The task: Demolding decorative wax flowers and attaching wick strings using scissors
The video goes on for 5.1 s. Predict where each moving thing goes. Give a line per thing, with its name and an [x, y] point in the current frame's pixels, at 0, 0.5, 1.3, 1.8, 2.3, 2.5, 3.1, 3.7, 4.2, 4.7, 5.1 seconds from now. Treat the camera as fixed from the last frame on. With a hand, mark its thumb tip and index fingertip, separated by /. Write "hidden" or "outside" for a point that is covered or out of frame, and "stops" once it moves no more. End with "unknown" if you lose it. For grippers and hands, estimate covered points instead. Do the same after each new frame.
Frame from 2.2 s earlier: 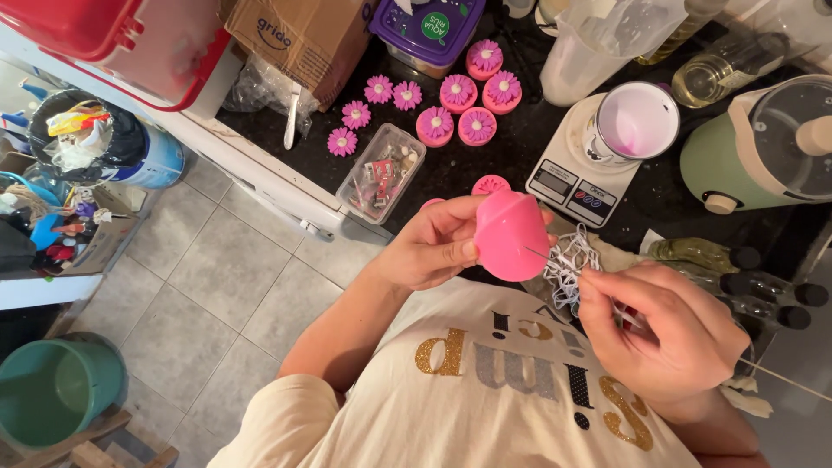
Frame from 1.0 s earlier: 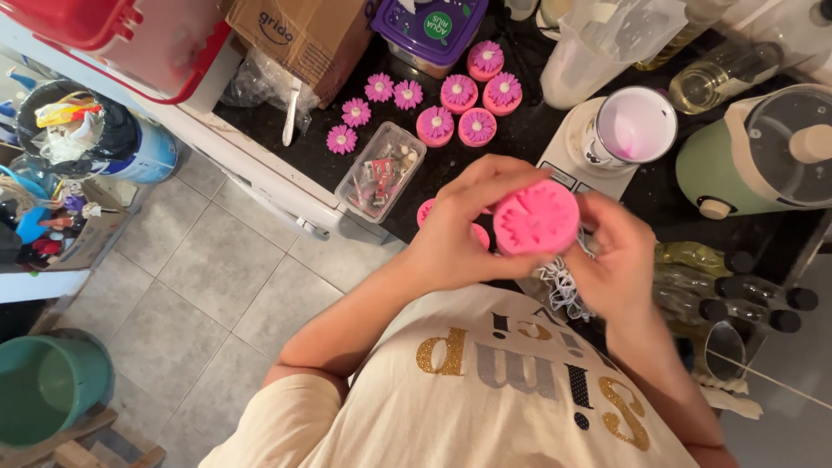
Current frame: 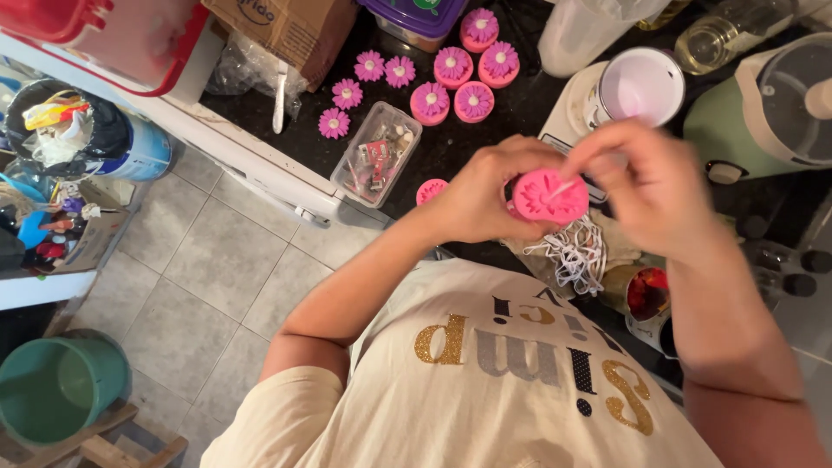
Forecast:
pink silicone flower mold: [550, 198] [576, 226] [575, 253] stops
pink silicone flower mold: hidden [531, 220] [531, 194] [548, 199] [550, 201] [552, 202] [555, 206] [550, 205] [549, 208] [556, 239] [547, 237]
tangled white wick string: [576, 255] [589, 257] [578, 257] [586, 223] [588, 222] [589, 222] [573, 276] [580, 279] [580, 279] [591, 257] [589, 267]
left hand: [549, 231]/[573, 172] [530, 254]/[551, 190] [495, 172]/[541, 184] [507, 179]/[550, 192] [509, 182]/[549, 192] [511, 183]/[549, 191] [548, 246]/[543, 162] [553, 235]/[553, 173] [561, 240]/[564, 183] [547, 275]/[570, 207] [498, 204]/[486, 154]
right hand: [595, 154]/[580, 160] [767, 179]/[729, 187] [585, 241]/[583, 224] [573, 230]/[571, 233] [570, 235]/[567, 237] [571, 235]/[568, 240] [555, 236]/[557, 230] [553, 207]/[559, 202] [561, 193]/[562, 192] [634, 186]/[632, 196] [597, 208]/[592, 197]

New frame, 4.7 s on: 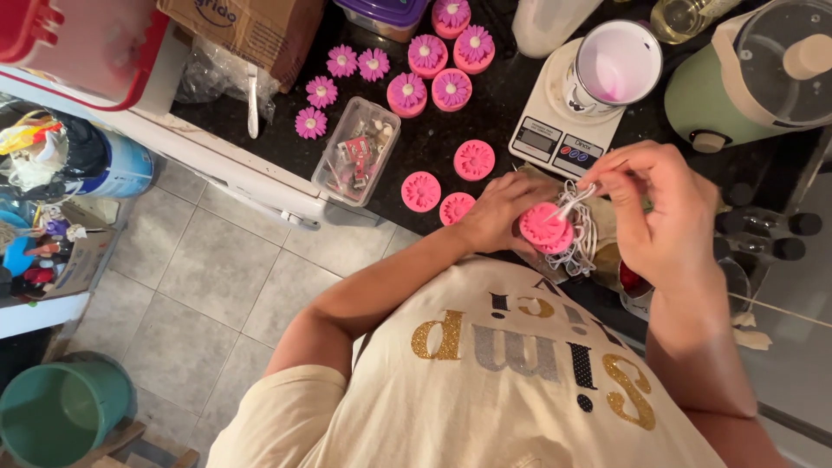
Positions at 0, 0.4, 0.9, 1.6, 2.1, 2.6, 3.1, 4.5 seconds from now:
pink silicone flower mold: [473, 160] [480, 163] [505, 159] [510, 175] [512, 176] [523, 185] [531, 186] [534, 191]
tangled white wick string: [577, 241] [577, 251] [573, 205] [575, 198] [575, 197] [576, 227] [577, 253] [577, 253]
left hand: [538, 260]/[556, 190] [485, 192]/[468, 143] [481, 147]/[519, 158] [485, 160]/[520, 169] [488, 162]/[520, 169] [517, 197]/[526, 169] [542, 218]/[531, 163] [546, 223]/[543, 171]
right hand: [613, 166]/[613, 176] [581, 190]/[575, 179] [554, 205]/[552, 201] [547, 203]/[543, 202] [547, 203]/[541, 201] [532, 201]/[536, 193] [567, 197]/[570, 180] [549, 176]/[544, 176]

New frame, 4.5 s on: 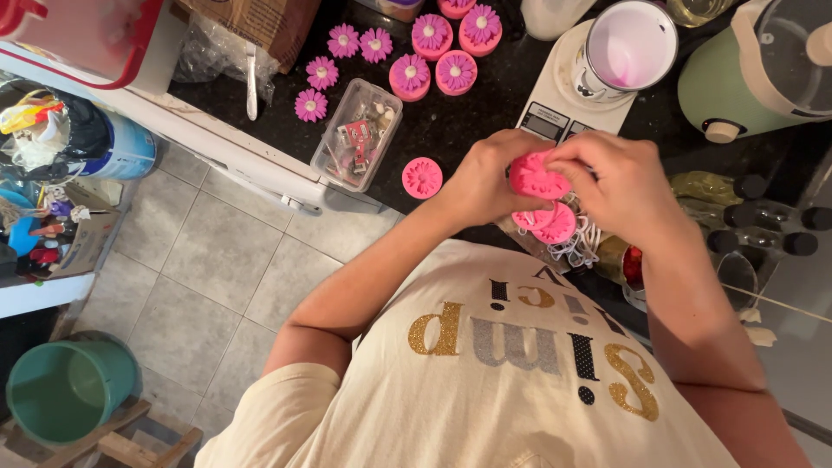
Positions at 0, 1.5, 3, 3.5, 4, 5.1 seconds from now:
pink silicone flower mold: [538, 177] [497, 166] [480, 151] stops
pink silicone flower mold: hidden [462, 199] [479, 151] [488, 157] [492, 165] [478, 190]
tangled white wick string: [581, 242] [569, 250] [586, 215] [588, 215] [561, 245] [558, 250]
left hand: [550, 211]/[549, 157] [457, 223]/[467, 177] [462, 152]/[477, 147] [499, 188]/[488, 131] [512, 198]/[500, 139] [430, 213]/[409, 149]
right hand: [554, 162]/[549, 161] [527, 158]/[525, 151] [501, 176]/[501, 177] [511, 177]/[509, 176] [505, 167]/[508, 160] [496, 173]/[495, 162]

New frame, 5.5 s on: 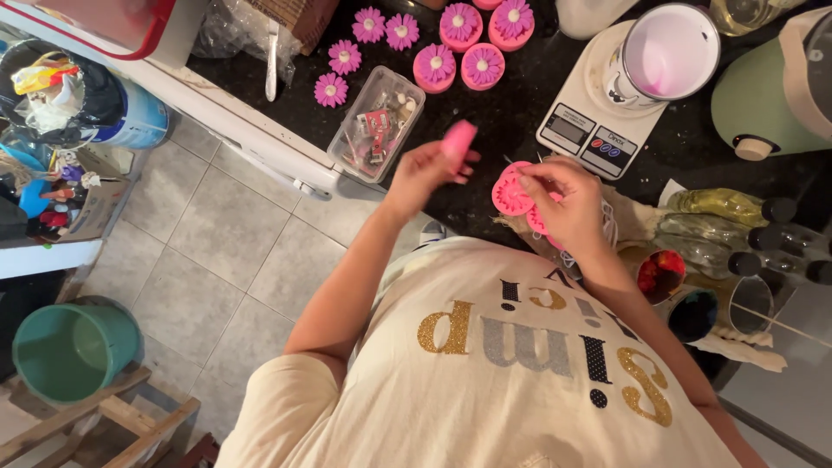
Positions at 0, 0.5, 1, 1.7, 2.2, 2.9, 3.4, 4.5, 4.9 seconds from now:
pink silicone flower mold: [456, 144] [477, 155] [477, 153] [478, 154] [480, 157] [501, 176] [516, 193] [522, 223] [518, 229]
thin metal needle: [510, 162] [497, 174] [498, 173] [496, 172] [497, 174] hidden hidden hidden hidden
tangled white wick string: [606, 224] [599, 218] [600, 218] [600, 219] [599, 219] [599, 216] [581, 269] [569, 270] [565, 210]
left hand: [453, 155]/[464, 144] [459, 141]/[490, 159] [456, 140]/[489, 158] [460, 140]/[485, 162] [463, 146]/[485, 162] [510, 204]/[501, 155] [530, 222]/[515, 167] [536, 216]/[530, 213] [467, 196]/[465, 189]
right hand: [520, 178]/[520, 171] [503, 184]/[504, 181] [509, 180]/[505, 179] [504, 183]/[502, 182] [504, 182]/[503, 181] [509, 189]/[509, 183] [521, 197]/[527, 189] [584, 165]/[581, 170] [464, 139]/[468, 131]

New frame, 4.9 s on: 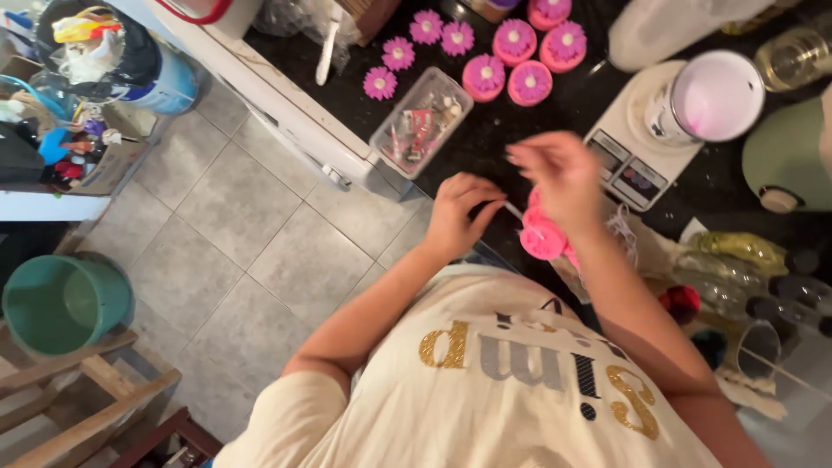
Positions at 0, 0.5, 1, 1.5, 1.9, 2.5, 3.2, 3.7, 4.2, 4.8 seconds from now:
pink silicone flower mold: [542, 239] [542, 239] [542, 239] [542, 239] [542, 239] [542, 239] [542, 239] [542, 239] [550, 240] [531, 207]
black wick scissors: hidden hidden hidden hidden hidden hidden [611, 207] [602, 228] [600, 238] [596, 236]
left hand: [505, 203]/[504, 197] [462, 193]/[460, 191] [479, 193]/[481, 192] [483, 188]/[487, 189] [494, 212]/[497, 211] [561, 102]/[543, 8] [606, 167]/[634, 176] [594, 215]/[590, 203] [542, 263]/[569, 227] [550, 230]/[544, 192]
right hand: [514, 147]/[519, 140] [443, 114]/[442, 111] [586, 8]/[585, 17] outside outside [602, 91]/[608, 85] [587, 238]/[612, 212] [593, 269]/[601, 267] [598, 278]/[608, 277] [592, 265]/[605, 269]

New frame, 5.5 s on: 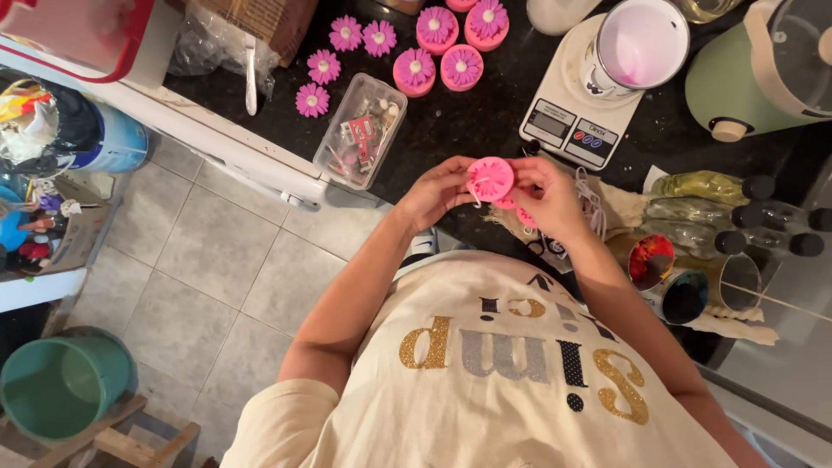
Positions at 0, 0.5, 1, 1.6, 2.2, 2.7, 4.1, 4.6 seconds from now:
pink silicone flower mold: [490, 179] [489, 183] [494, 190] [498, 165] [509, 160] [507, 169] [495, 171] [495, 166]
left hand: [471, 174]/[483, 164] [465, 175]/[481, 165] [467, 182]/[484, 168] [475, 156]/[484, 157] [502, 185]/[499, 160] [498, 179]/[497, 168] [485, 172]/[480, 154] [488, 170]/[482, 151]
right hand: [508, 193]/[508, 162] [491, 198]/[498, 182] [486, 184]/[498, 186] [519, 165]/[521, 147] [504, 194]/[515, 140] [495, 212]/[509, 152] [495, 206]/[494, 162] [501, 182]/[495, 164]

